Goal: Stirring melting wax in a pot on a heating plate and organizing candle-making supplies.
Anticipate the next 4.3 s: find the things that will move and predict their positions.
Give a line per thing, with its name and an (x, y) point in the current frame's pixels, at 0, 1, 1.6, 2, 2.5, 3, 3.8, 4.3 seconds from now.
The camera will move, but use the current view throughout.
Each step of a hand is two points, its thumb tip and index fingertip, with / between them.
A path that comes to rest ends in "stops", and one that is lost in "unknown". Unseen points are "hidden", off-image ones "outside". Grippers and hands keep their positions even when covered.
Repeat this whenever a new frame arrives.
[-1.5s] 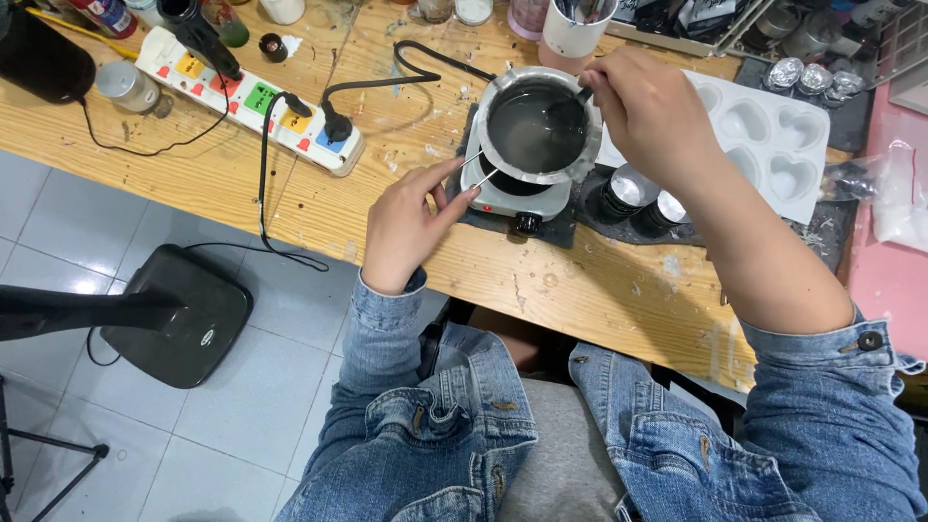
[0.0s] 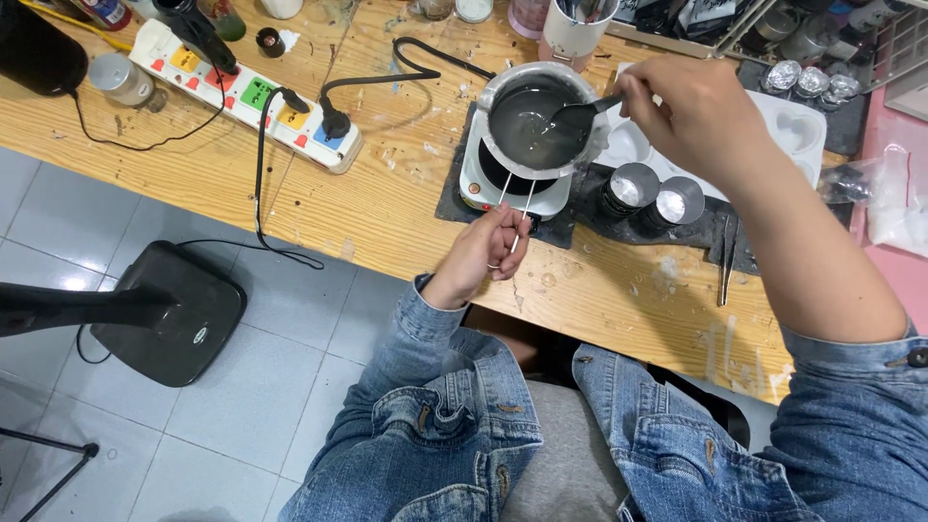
black stirring spoon: (590, 109) (511, 107) (578, 91) (532, 74) (522, 107) (575, 101) (535, 92) (577, 101)
left hand: (502, 200)/(525, 233) (506, 203)/(519, 241) (511, 204)/(536, 236) (508, 206)/(529, 241) (513, 204)/(535, 241) (532, 206)/(552, 238) stops
right hand: (623, 85)/(630, 91) (527, 72)/(517, 73) (582, 22)/(599, 47) outside/(544, 6) (541, 65)/(534, 64) (617, 84)/(615, 81) (572, 77)/(561, 72) (626, 81)/(613, 73)

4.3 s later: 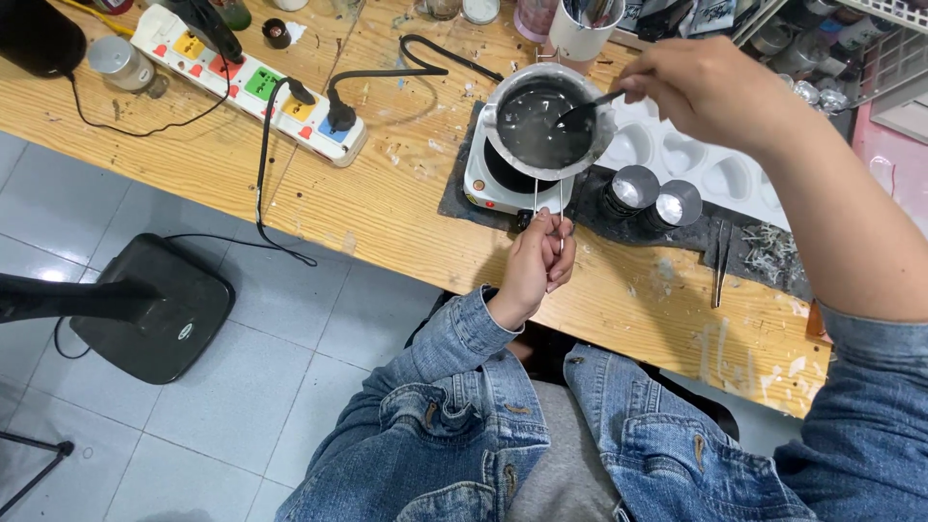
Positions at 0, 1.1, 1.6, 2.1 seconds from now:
black stirring spoon: (592, 106) (594, 88) (580, 90) (582, 87)

